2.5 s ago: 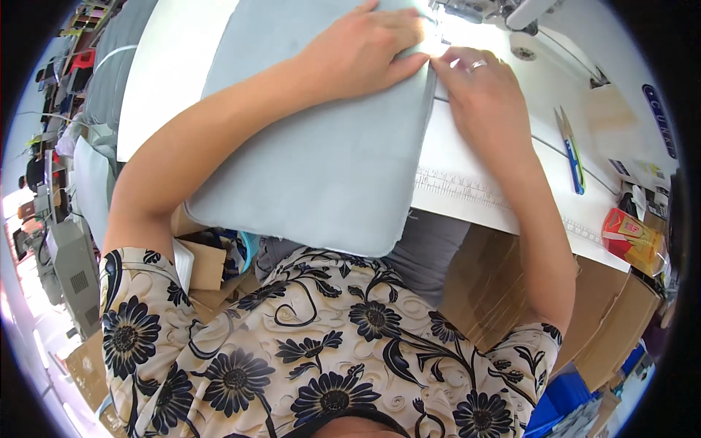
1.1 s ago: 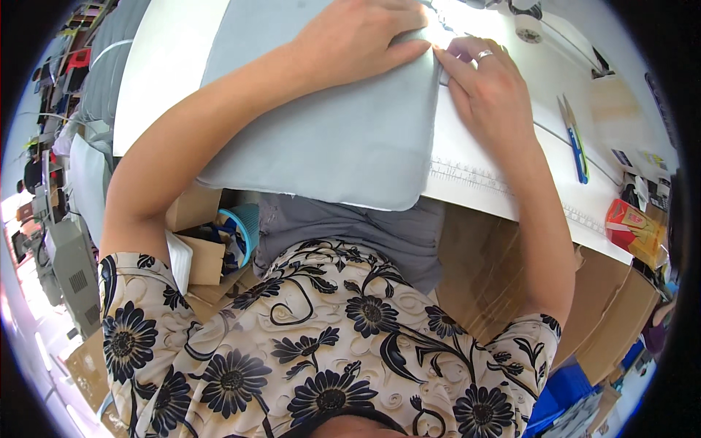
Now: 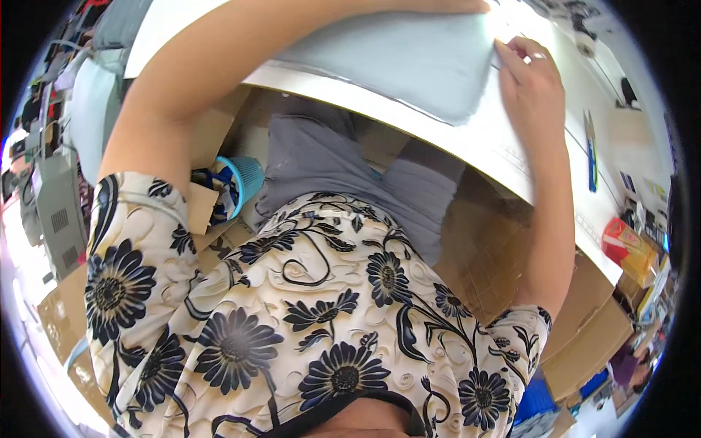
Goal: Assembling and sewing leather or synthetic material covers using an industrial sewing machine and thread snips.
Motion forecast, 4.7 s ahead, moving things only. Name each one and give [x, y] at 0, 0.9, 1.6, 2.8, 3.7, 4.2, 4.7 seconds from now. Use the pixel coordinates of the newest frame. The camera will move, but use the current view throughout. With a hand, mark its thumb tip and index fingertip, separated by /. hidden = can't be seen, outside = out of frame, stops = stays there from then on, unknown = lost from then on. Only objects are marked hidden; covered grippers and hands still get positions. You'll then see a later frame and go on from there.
sewn grey padded cover: [378, 38] [372, 37] [376, 47] [388, 37] [400, 39] [412, 23] [418, 18]
left hand: [481, 10]/outside [470, 87]/[455, 68] [476, 73]/[466, 72] [508, 42]/[503, 31] [499, 59]/[498, 43] [503, 44]/[503, 32] [498, 42]/[500, 28]
right hand: [507, 62]/[498, 45] [485, 109]/[479, 88] [501, 100]/[488, 76] [524, 74]/[515, 56] [517, 57]/[511, 43] [522, 55]/[518, 44] [518, 62]/[513, 47]

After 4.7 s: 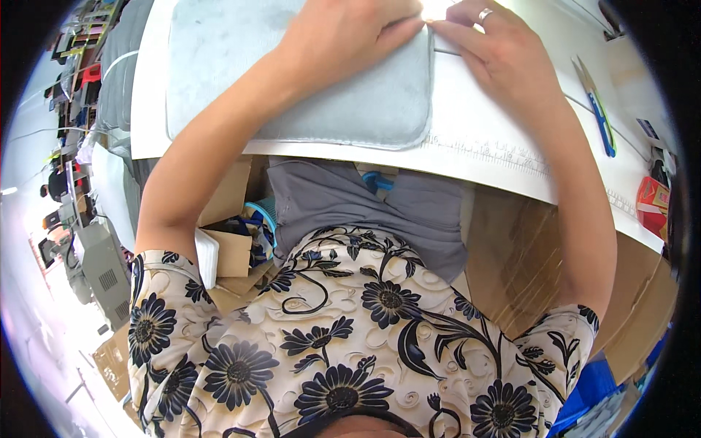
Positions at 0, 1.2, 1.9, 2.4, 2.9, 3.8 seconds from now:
sewn grey padded cover: [298, 55] outside [157, 111] [223, 147] [200, 148] [198, 158]
left hand: [413, 27]/[412, 3] outside [167, 134]/[167, 118] [231, 158]/[221, 114] [267, 150]/[259, 110] [280, 176]/[287, 158]
right hand: [453, 40]/[436, 23] [448, 11]/[439, 5] [402, 92]/[346, 67] [328, 163]/[287, 150] [352, 148]/[318, 134] [336, 160]/[309, 152]

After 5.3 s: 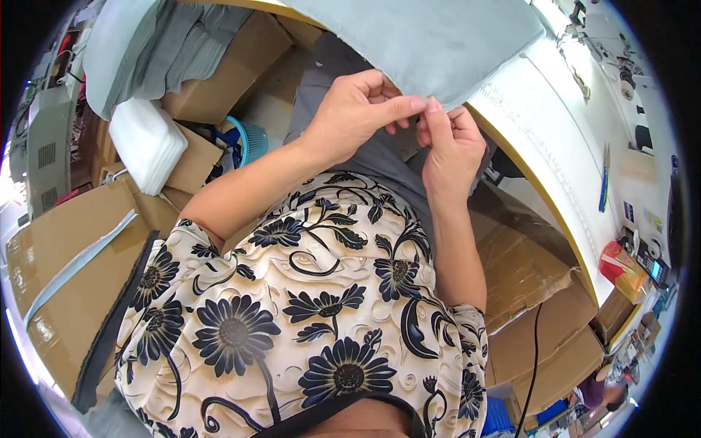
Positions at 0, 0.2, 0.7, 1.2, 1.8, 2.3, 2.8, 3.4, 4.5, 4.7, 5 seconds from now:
sewn grey padded cover: [427, 27] [428, 28] [411, 50] [412, 41] [418, 32] [398, 55] [387, 30] outside outside outside outside
left hand: [416, 101]/[408, 109] [410, 92]/[407, 105] [308, 74]/[317, 77] [408, 98]/[407, 110] [404, 107]/[408, 121] [255, 103]/[271, 95] [227, 39]/[227, 30] unknown
right hand: [434, 100]/[430, 117] [433, 103]/[425, 117] [472, 132]/[455, 123] [440, 128]/[425, 124] [459, 109]/[445, 111] [515, 137]/[502, 126] [496, 149]/[483, 140] [473, 151]/[464, 130] [347, 51]/outside [356, 59]/[381, 3] [339, 75]/[338, 33]

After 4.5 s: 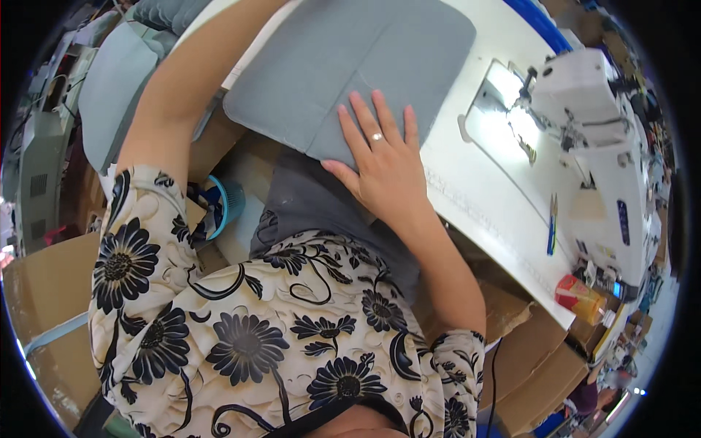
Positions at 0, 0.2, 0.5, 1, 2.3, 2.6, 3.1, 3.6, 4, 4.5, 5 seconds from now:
sewn grey padded cover: [353, 71] [361, 82] [332, 109] [309, 105] outside outside hidden hidden hidden hidden hidden
plain light grey fabric panel: [115, 93] [115, 93] [115, 93] [115, 93] [115, 93] [115, 93] [115, 93] [94, 93] [87, 99] [84, 61] [306, 47]
left hand: outside [263, 21]/[271, 45] [262, 148]/[278, 140] [229, 122]/[238, 97] outside outside [148, 65]/[140, 44] [109, 93]/[114, 89] [110, 86]/[114, 93] outside outside
right hand: [328, 165]/[345, 112] [335, 171]/[362, 119] [320, 191]/[323, 151] [421, 152]/[425, 122] [488, 157]/[488, 137] [479, 168]/[477, 151] [482, 181]/[480, 164] [483, 183]/[483, 163] [481, 185]/[481, 164] [484, 192]/[491, 166] [407, 87]/[412, 55]

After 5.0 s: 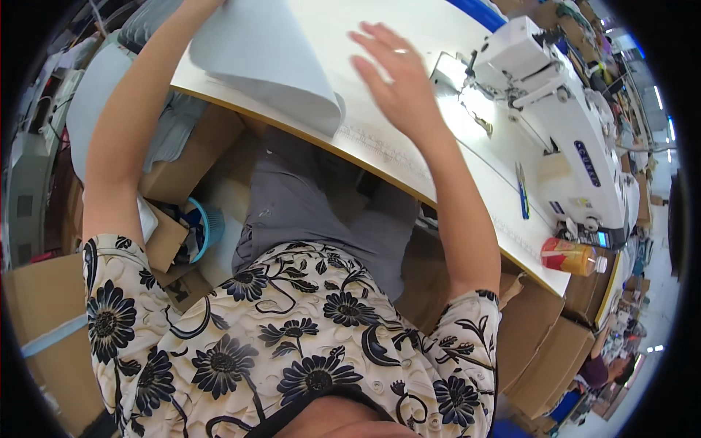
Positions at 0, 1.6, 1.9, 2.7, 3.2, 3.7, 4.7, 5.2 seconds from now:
plain light grey fabric panel: [268, 55] [325, 92] stops
white foam sheet: [146, 216] [146, 216] [97, 230] [197, 145] [334, 82] [353, 95] [340, 82] [340, 82]
left hand: outside [194, 175]/[193, 158] [117, 234]/[103, 221] unknown
right hand: [358, 67]/[360, 40] [393, 146]/[386, 113] [386, 144]/[378, 111] [410, 158]/[413, 136] [421, 161]/[426, 141] [441, 167]/[447, 145] [483, 322]/[487, 322] [481, 296]/[489, 293]

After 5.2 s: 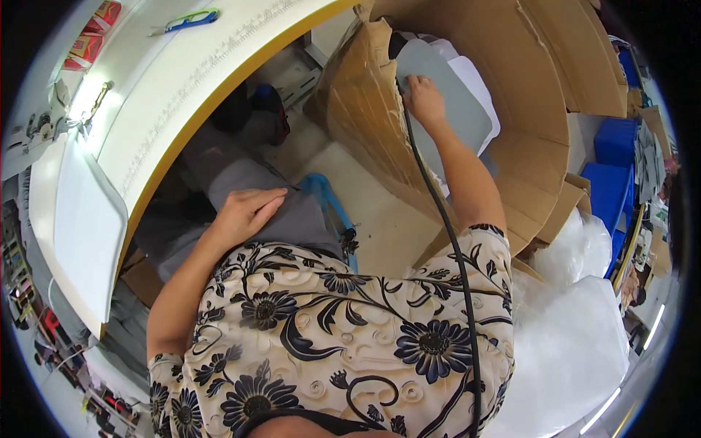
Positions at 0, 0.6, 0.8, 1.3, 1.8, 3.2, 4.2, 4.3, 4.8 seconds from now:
plain light grey fabric panel: [93, 224] [93, 224] [93, 224] [93, 224] [93, 224] [136, 250] [139, 164] stops
grey fabric panel with seam: [447, 104] [349, 218] [187, 260] [98, 390] [51, 323] [63, 329] [73, 274] [71, 275] [70, 270]
left hand: [279, 205]/[283, 193] [194, 192]/[239, 74] [68, 282]/[53, 227] unknown
right hand: [403, 95]/[408, 81] [418, 79]/outside [419, 210]/[430, 170] [286, 290]/[280, 288] [48, 298]/[57, 295] [95, 286]/[83, 281] [78, 262]/[70, 259] [54, 226]/[53, 215] [45, 183]/[48, 172]

